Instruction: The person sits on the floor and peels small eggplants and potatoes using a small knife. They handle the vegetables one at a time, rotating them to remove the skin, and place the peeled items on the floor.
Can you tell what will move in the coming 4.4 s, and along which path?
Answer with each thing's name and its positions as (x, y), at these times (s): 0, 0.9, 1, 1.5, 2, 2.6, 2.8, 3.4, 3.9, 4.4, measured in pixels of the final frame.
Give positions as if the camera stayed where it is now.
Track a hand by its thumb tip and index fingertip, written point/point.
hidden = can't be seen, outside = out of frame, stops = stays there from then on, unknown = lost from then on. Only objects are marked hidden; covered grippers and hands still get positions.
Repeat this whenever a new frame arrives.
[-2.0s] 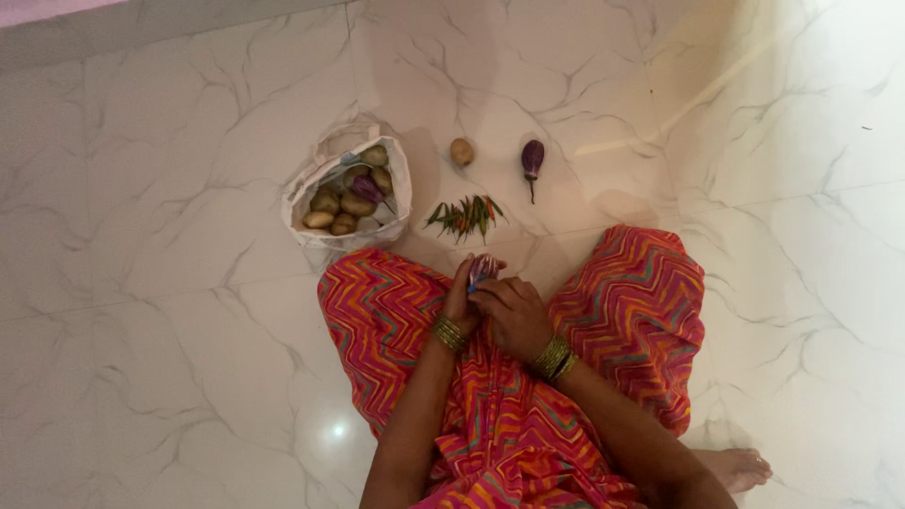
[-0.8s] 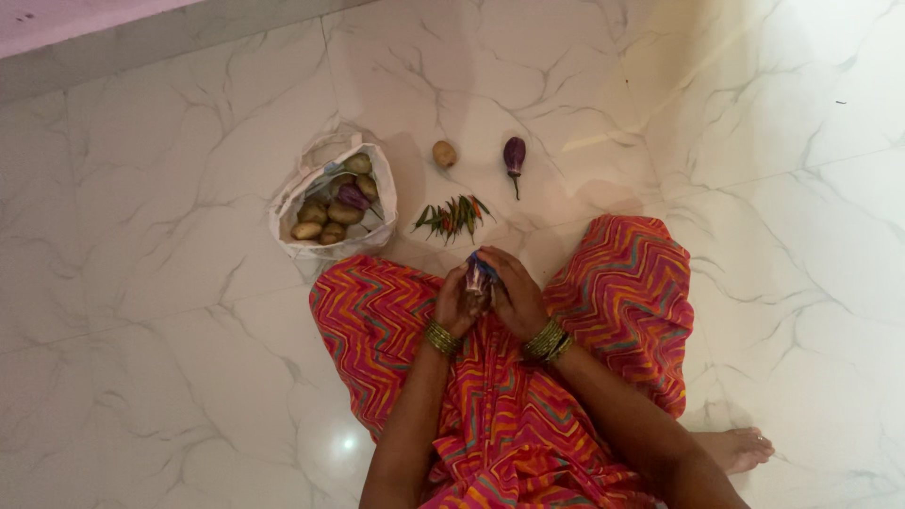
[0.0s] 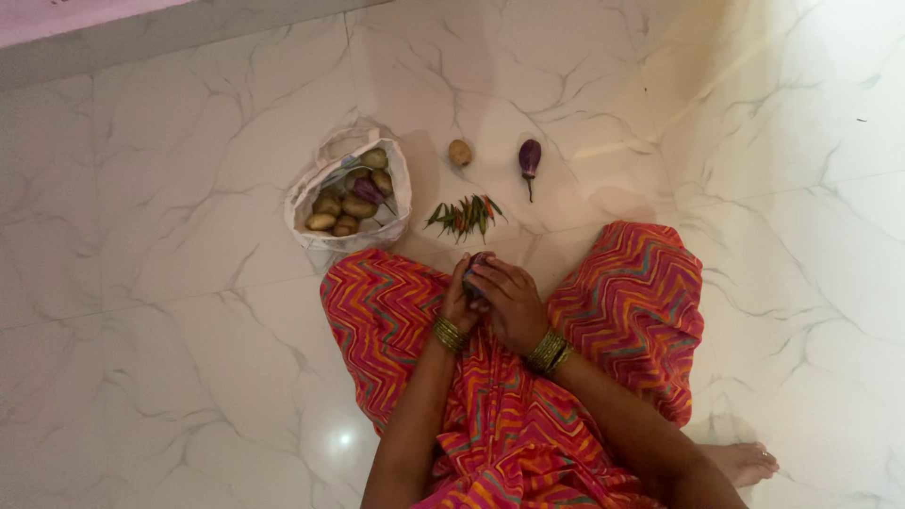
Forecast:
small blue peeling tool: (472, 280) (471, 277) (467, 278) (468, 278) (472, 282) (472, 278) (502, 266) (480, 265) (484, 263) (496, 277)
left hand: (461, 260)/(487, 264) (462, 260)/(483, 257) (457, 260)/(481, 260) (455, 252)/(477, 256) (463, 259)/(487, 264) (459, 261)/(488, 264) (485, 270)/(482, 252) (494, 281)/(489, 257) (492, 279)/(482, 251) (480, 269)/(458, 240)
right hand: (495, 303)/(474, 276) (494, 304)/(474, 282) (492, 305)/(470, 283) (489, 306)/(469, 282) (491, 308)/(472, 287) (487, 309)/(469, 286) (516, 278)/(505, 251) (499, 293)/(484, 272) (504, 294)/(487, 269) (506, 287)/(495, 259)

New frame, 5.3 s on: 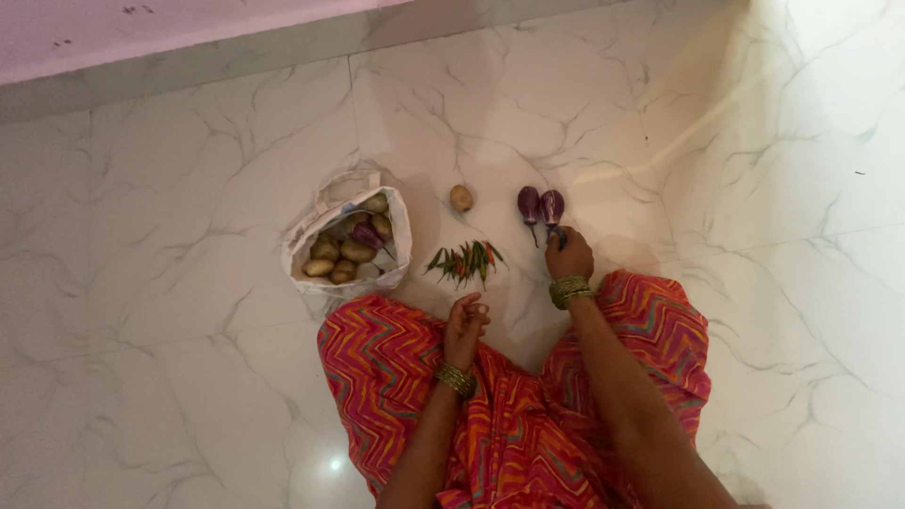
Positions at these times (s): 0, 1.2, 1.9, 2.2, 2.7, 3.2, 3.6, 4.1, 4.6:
small purple eggplant: (368, 236) (350, 233) (388, 279) (474, 333) (483, 334) stops
small blue peeling tool: (557, 236) (476, 368) (517, 330) (519, 331) (497, 337) (494, 327) (494, 325) (481, 320) (486, 310)
left hand: (482, 307)/(478, 295) (367, 225)/(333, 209) (401, 269)/(386, 249) (466, 318)/(482, 304) (469, 315)/(492, 316) (472, 307)/(490, 312) (471, 305)/(493, 307) (464, 306)/(494, 300) (470, 296)/(490, 309)
right hand: (552, 233)/(557, 230) (478, 368)/(473, 355) (521, 328)/(520, 311) (519, 340)/(512, 316) (508, 353)/(495, 323) (508, 347)/(495, 316) (512, 342)/(498, 314) (501, 340)/(485, 312) (504, 329)/(490, 300)

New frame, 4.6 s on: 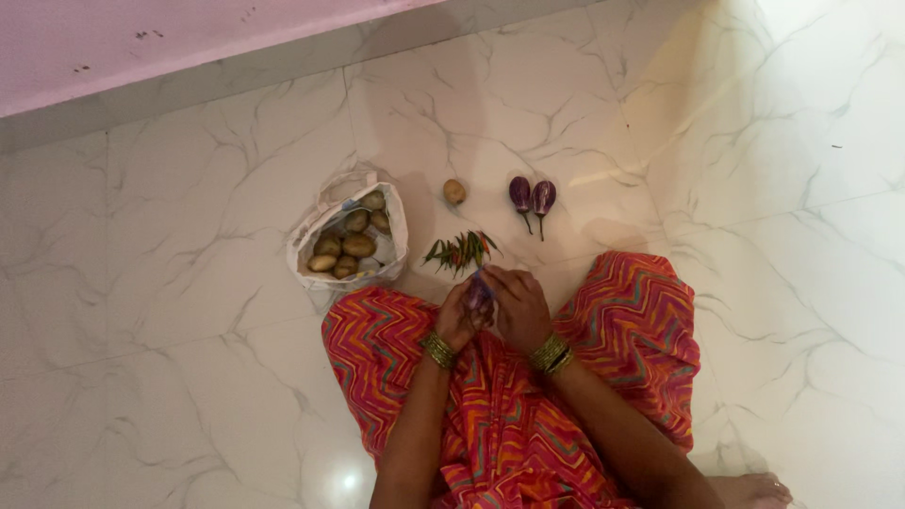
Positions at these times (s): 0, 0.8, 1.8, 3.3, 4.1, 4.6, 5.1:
small blue peeling tool: (482, 283) (481, 282) (521, 270) (510, 283) (474, 285) (486, 286) (484, 286)
left hand: (467, 276)/(486, 286) (466, 284)/(484, 273) (497, 301)/(495, 274) (508, 306)/(495, 279) (468, 284)/(485, 281) (461, 279)/(479, 289) (460, 272)/(472, 284)
right hand: (500, 301)/(485, 272) (499, 305)/(484, 278) (525, 278)/(523, 253) (503, 286)/(501, 271) (487, 310)/(474, 277) (499, 296)/(483, 267) (492, 295)/(478, 265)

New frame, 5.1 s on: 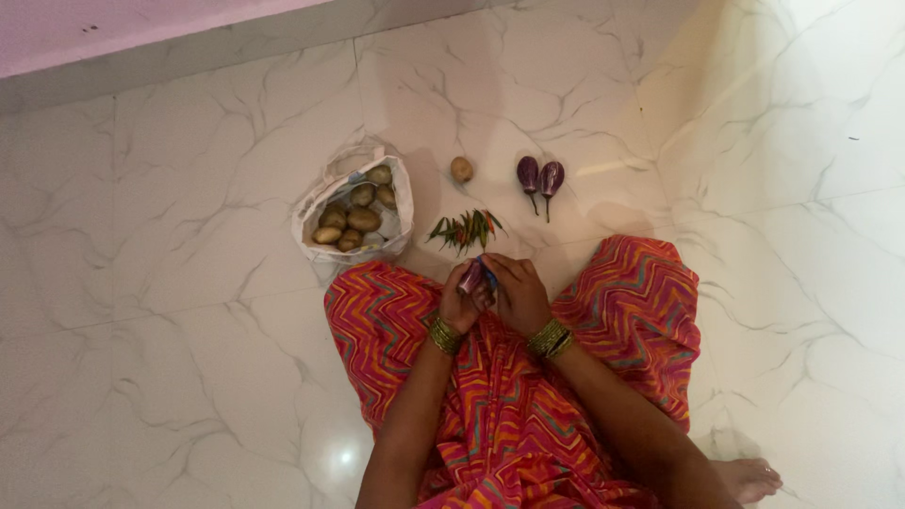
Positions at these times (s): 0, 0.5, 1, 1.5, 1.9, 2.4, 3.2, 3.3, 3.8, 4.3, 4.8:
small purple eggplant: (471, 277) (471, 275) (475, 281) (477, 280) (475, 281) (473, 282) (479, 275) (482, 276) (480, 274) (471, 270) (491, 271)
small blue peeling tool: (489, 276) (486, 275) (483, 275) (491, 277) (468, 292) (469, 291) (467, 292) (470, 289) (468, 288) (475, 286) (513, 269)
left hand: (465, 260)/(478, 273) (458, 261)/(476, 267) (464, 265)/(479, 258) (465, 259)/(481, 268) (466, 271)/(485, 269) (465, 276)/(476, 267) (460, 262)/(485, 261) (464, 263)/(490, 260) (465, 263)/(486, 254) (456, 261)/(473, 255) (501, 277)/(489, 249)
right hand: (498, 285)/(484, 254) (492, 286)/(482, 254) (492, 286)/(482, 263) (498, 286)/(486, 260) (485, 303)/(472, 279) (482, 303)/(469, 276) (487, 311)/(471, 291) (490, 308)/(473, 286) (492, 307)/(472, 283) (490, 302)/(480, 278) (517, 276)/(509, 252)

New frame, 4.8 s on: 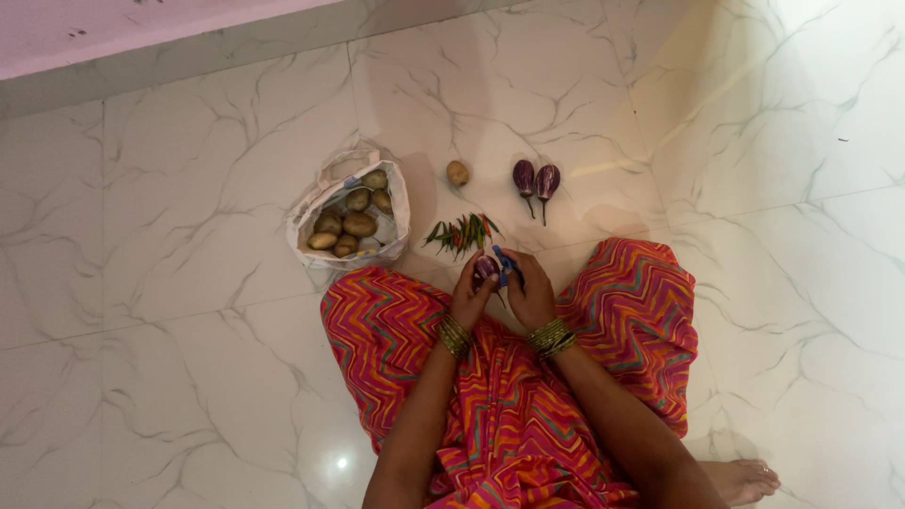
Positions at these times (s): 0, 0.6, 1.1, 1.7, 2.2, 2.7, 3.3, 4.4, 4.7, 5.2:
small purple eggplant: (485, 269) (471, 264) (480, 281) (475, 277) (468, 269) (462, 265) (465, 267) (473, 273) (470, 278) (476, 271)
small blue peeling tool: (506, 266) (494, 273) (482, 265) (484, 270) (488, 276) (502, 283) (502, 277) (483, 276) (477, 280) (464, 291)
left hand: (494, 274)/(482, 246) (479, 268)/(469, 246) (467, 263)/(487, 268) (465, 261)/(483, 269) (453, 255)/(472, 268) (444, 258)/(466, 261) (448, 258)/(465, 273) (460, 261)/(477, 273) stops
right hand: (510, 272)/(502, 249) (498, 278)/(492, 260) (497, 284)/(485, 259) (497, 282)/(486, 255) (500, 280)/(487, 260) (490, 288)/(487, 277) (495, 281)/(491, 267) (493, 289)/(482, 260) (489, 290)/(476, 266) (484, 303)/(467, 280)

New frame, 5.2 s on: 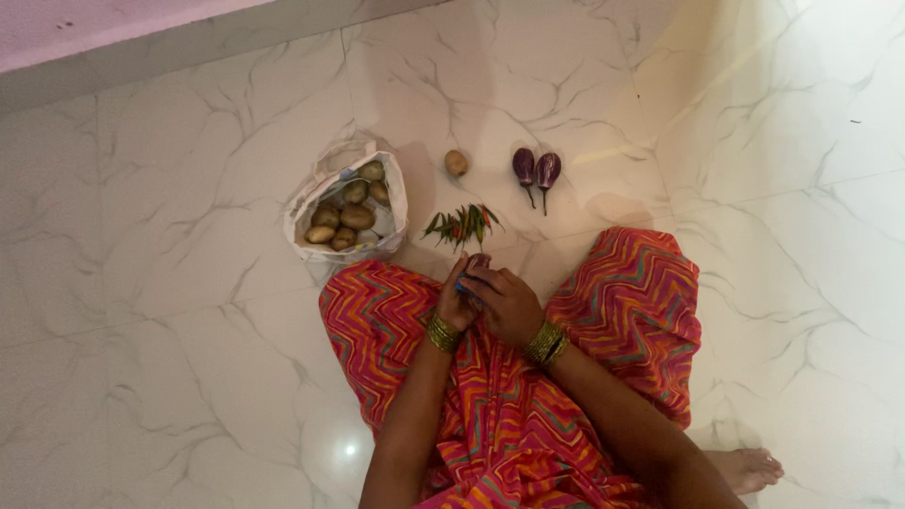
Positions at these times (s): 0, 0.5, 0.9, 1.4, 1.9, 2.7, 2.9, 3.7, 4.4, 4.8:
small purple eggplant: (477, 266) (476, 266) (479, 270) (474, 272) (479, 262) (531, 191) (530, 176) (531, 167) (532, 195) (532, 195)
small blue peeling tool: (464, 287) (498, 265) (497, 263) (491, 269) (513, 273) (537, 208) (532, 187) (544, 176) (541, 277) (525, 292)
left hand: (459, 256)/(481, 263) (461, 255)/(480, 268) (468, 255)/(487, 272) (465, 257)/(482, 271) (480, 259)/(481, 243) (486, 265)/(489, 257) (493, 269)/(494, 259) (496, 272)/(500, 262) (460, 248)/(461, 234) (375, 222)/(359, 204)
right hand: (484, 298)/(466, 276) (505, 272)/(490, 247) (494, 271)/(491, 245) (495, 284)/(485, 249) (490, 272)/(501, 261) (521, 205)/(539, 185) (525, 189)/(540, 172) (526, 177)/(549, 157) (531, 269)/(532, 258) (511, 285)/(516, 275)

